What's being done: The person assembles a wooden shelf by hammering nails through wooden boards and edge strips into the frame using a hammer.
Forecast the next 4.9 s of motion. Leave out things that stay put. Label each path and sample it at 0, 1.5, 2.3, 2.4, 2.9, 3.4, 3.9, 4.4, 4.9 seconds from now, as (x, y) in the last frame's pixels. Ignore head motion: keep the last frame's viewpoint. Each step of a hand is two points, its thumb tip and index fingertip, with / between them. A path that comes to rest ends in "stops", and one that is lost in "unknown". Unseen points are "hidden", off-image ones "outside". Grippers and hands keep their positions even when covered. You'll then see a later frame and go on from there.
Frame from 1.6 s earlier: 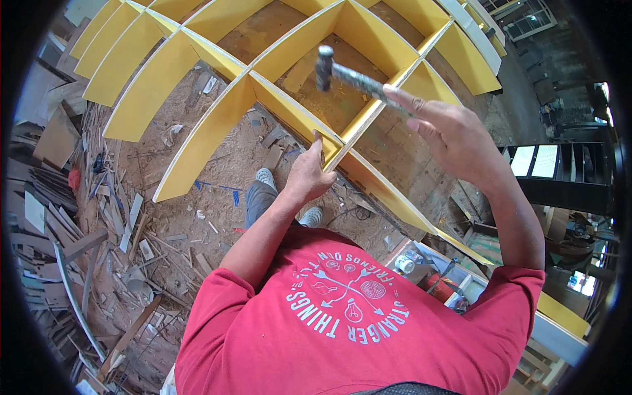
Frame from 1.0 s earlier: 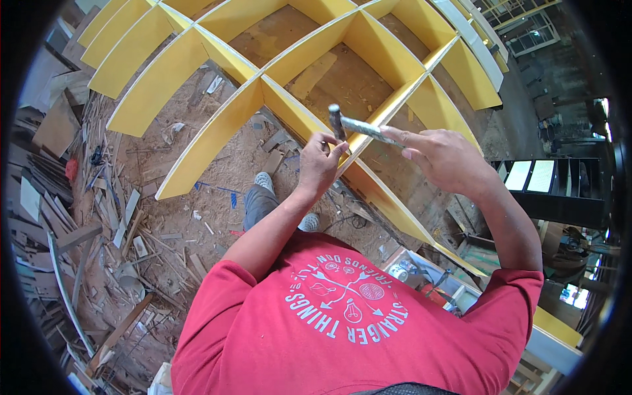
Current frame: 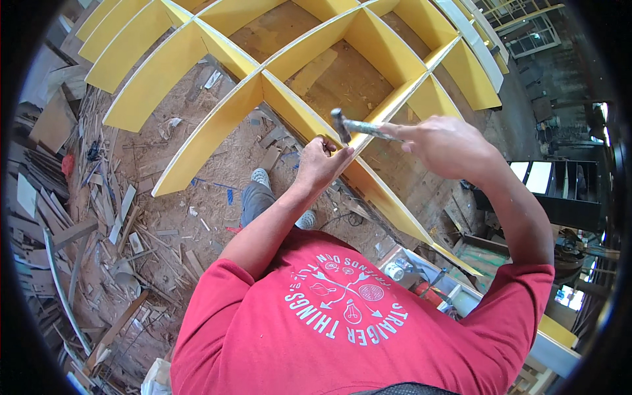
ball-peen hammer: (362, 128) (364, 131) (362, 122) (357, 63) (359, 62) (370, 136) (353, 95) (362, 54) (375, 140)
left hand: (351, 150)/(334, 153) (338, 173)/(336, 156) stops
right hand: (412, 148)/(390, 128) (411, 148)/(384, 126) (416, 141)/(389, 118) (407, 121)/(383, 91) (399, 126)/(379, 90) (413, 153)/(389, 132) (411, 129)/(385, 95) (405, 129)/(385, 92) (420, 160)/(393, 137)

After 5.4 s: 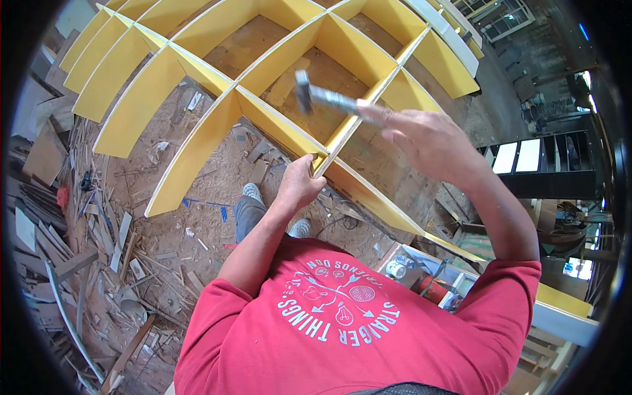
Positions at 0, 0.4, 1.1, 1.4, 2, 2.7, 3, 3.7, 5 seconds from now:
ball-peen hammer: (334, 101) (339, 75) (350, 100) (354, 131) (365, 157) (390, 167) (357, 179) (256, 95) (83, 105)
left hand: (321, 177)/(316, 158) (322, 176)/(316, 156) (320, 177)/(315, 156) (321, 177)/(315, 156) (318, 175)/(311, 156) (332, 147)/(313, 150) (281, 167)/(283, 181) (201, 172)/(186, 163) (81, 128)/(83, 122)
right hand: (393, 147)/(367, 121) (389, 136)/(368, 104) (396, 155)/(381, 120) (395, 177)/(377, 148) (384, 199)/(384, 173) (380, 201)/(388, 187) (342, 224)/(349, 214) (256, 121)/(273, 118) (78, 141)/(83, 132)

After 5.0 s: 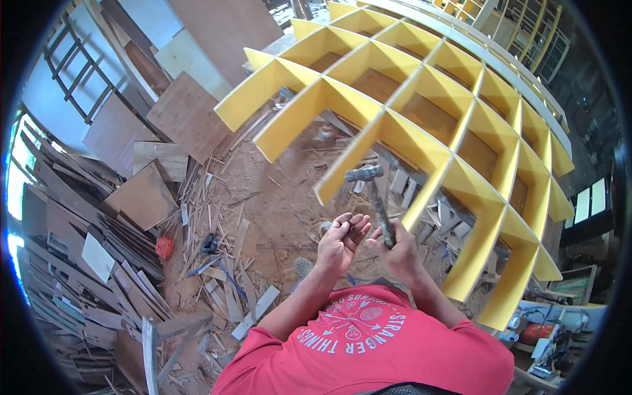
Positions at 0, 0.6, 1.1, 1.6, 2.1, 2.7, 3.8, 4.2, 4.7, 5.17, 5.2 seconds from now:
ball-peen hammer: (375, 198) (244, 125) (237, 68) (269, 83) (274, 125) (272, 127) (290, 78) (287, 71) (289, 73) (285, 73) (284, 71)
handful of small nails: (350, 230) (228, 162) (209, 99) hidden hidden hidden hidden hidden hidden hidden hidden
left hand: (343, 219)/(349, 214) (222, 156)/(226, 151) (215, 95)/(219, 95) (223, 75)/(224, 76) (274, 49)/(276, 49) (285, 57)/(287, 58) (284, 62)/(287, 63) stops
right hand: (370, 242)/(380, 231) (236, 162)/(245, 157) (218, 95)/(227, 91) (258, 91)/(257, 100) (262, 127)/(260, 133) (260, 124)/(257, 134) (271, 82)/(271, 91) (272, 74)/(271, 86) stops

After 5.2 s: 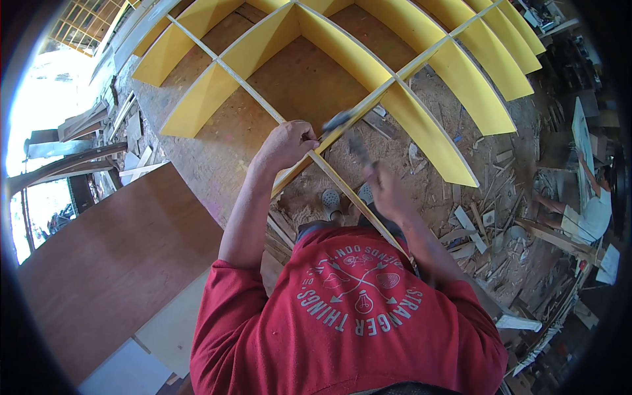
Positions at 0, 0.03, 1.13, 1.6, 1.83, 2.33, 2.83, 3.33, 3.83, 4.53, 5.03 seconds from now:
ball-peen hammer: (355, 142) (348, 144) (354, 155) (339, 166) (339, 167) (340, 167) (368, 138) (386, 135) (370, 138) (343, 154) (402, 122)
left hand: (314, 146)/(308, 142) (313, 146)/(308, 142) (307, 143)/(296, 157) (311, 144)/(298, 159) (312, 144)/(299, 158) (310, 151)/(302, 158) (309, 150)/(298, 158) (309, 151)/(300, 159) (309, 153)/(300, 156) (308, 165)/(302, 156) (307, 164)/(301, 156)
right hand: (372, 165)/(375, 170) (368, 168)/(372, 172) (373, 181)/(378, 170) (363, 188)/(367, 174) (363, 189)/(369, 173) (362, 191)/(370, 180) (376, 169)/(370, 182) (377, 171)/(376, 179) (373, 177)/(370, 183) (367, 178)/(373, 148) (388, 165)/(395, 142)

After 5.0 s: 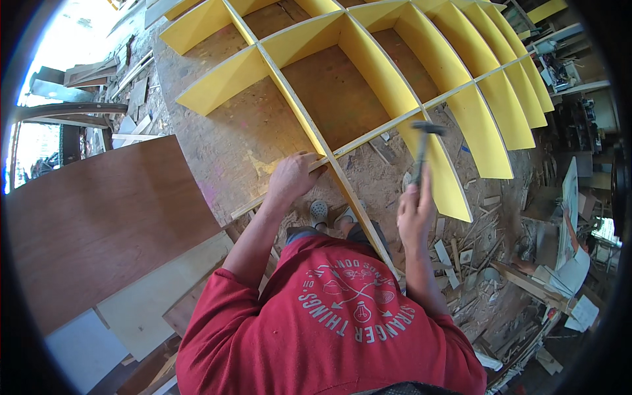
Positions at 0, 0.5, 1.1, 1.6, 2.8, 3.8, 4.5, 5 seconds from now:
ball-peen hammer: (422, 150) (357, 168) (353, 169) (403, 150) (375, 153) (358, 169) (345, 170) (392, 186)
left hand: (321, 169)/(317, 160) (324, 169)/(318, 160) (325, 168)/(317, 160) (321, 168)/(317, 160) (324, 170)/(315, 156) (325, 170)/(313, 155) (314, 155)/(309, 149) (296, 165)/(305, 153)
right hand: (401, 187)/(410, 167) (364, 203)/(371, 176) (372, 199)/(381, 173) (383, 191)/(397, 164) (371, 203)/(377, 176) (360, 202)/(364, 186) (362, 195)/(364, 186) (384, 222)/(391, 214)

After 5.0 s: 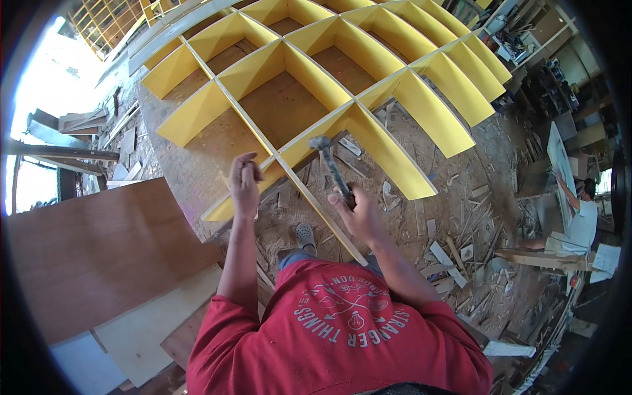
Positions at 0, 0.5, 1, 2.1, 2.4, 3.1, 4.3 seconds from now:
ball-peen hammer: (332, 166) (438, 199) (450, 169) (395, 165) (392, 162) (403, 145) (388, 99)
handful of small nails: hidden (422, 230) (425, 204) hidden hidden hidden hidden
left hand: (250, 166)/(256, 155) (425, 222)/(427, 213) (424, 194)/(426, 184) (360, 146)/(353, 145) (338, 101)/(332, 100) (350, 99)/(346, 95) (351, 97)/(348, 93)
right hand: (329, 199)/(340, 195) (428, 233)/(433, 221) (439, 203)/(444, 194) (400, 180)/(406, 183) (397, 178)/(404, 182) (406, 161)/(412, 168) (401, 114)/(402, 124)

